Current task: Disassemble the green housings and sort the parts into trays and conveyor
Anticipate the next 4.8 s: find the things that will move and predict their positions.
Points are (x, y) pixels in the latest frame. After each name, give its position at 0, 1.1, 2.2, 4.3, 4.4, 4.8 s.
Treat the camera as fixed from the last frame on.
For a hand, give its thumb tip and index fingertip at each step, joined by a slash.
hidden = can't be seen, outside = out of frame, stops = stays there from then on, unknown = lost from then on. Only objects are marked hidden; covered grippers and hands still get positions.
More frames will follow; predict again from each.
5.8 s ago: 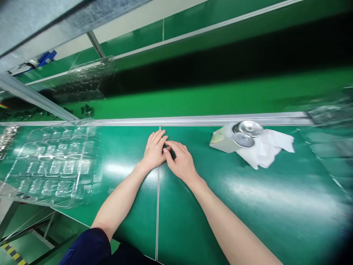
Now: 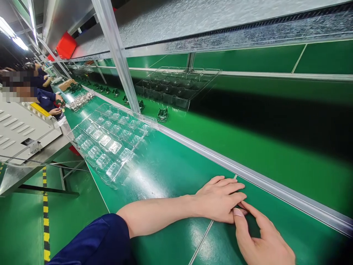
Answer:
green plastic housing: hidden hidden hidden hidden (194, 238) outside
right hand: (233, 207)/(234, 198) (233, 206)/(236, 198) (237, 210)/(235, 200) (209, 249)/(221, 230) outside/(224, 258) outside

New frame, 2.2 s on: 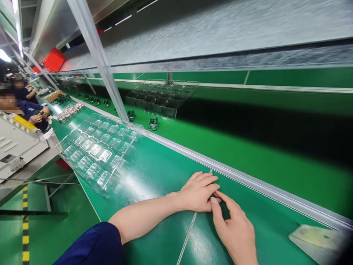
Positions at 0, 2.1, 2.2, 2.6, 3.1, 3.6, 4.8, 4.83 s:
green plastic housing: hidden hidden (179, 226) (194, 263) (192, 255) outside outside outside
green plastic housing: hidden hidden (190, 251) outside outside outside outside outside
right hand: (212, 197)/(211, 190) (193, 236)/(202, 218) outside/(204, 240) outside outside outside outside outside

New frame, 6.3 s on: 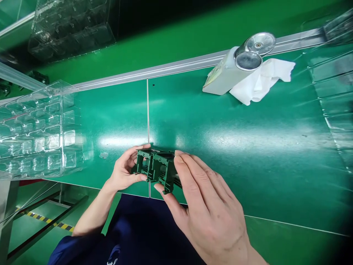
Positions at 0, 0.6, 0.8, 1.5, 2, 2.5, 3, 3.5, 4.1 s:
green plastic housing: (143, 163) (155, 171) (153, 167) (150, 170) (148, 173) (131, 165) (129, 170) (131, 144) (163, 158)
green plastic housing: (164, 171) (179, 172) (177, 171) (174, 174) (178, 177) (205, 186) (177, 176) (185, 138) (182, 168)
left hand: (146, 179)/(143, 145) (157, 185)/(156, 149) (153, 183)/(149, 148) (153, 187)/(146, 149) (147, 185)/(145, 155) (118, 180)/(125, 199) (130, 186)/(120, 177) (113, 134)/(136, 135) (161, 163)/(164, 144)
right hand: (167, 176)/(171, 153) (173, 182)/(186, 152) (172, 181)/(186, 152) (173, 184)/(184, 155) (180, 185)/(182, 164) (226, 211)/(196, 225) (189, 190)/(179, 181) (212, 127)/(199, 129) (163, 169)/(170, 149)

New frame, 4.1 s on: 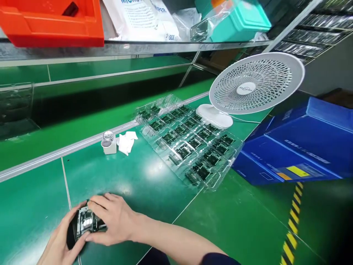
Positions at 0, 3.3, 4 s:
empty clear plastic tray: (14, 110) outside (191, 108)
left hand: (84, 230)/(81, 205) (86, 154)/(85, 150) (88, 162)/(89, 154)
right hand: (81, 236)/(84, 207) (26, 106)/(43, 95) (220, 151)/(229, 144)

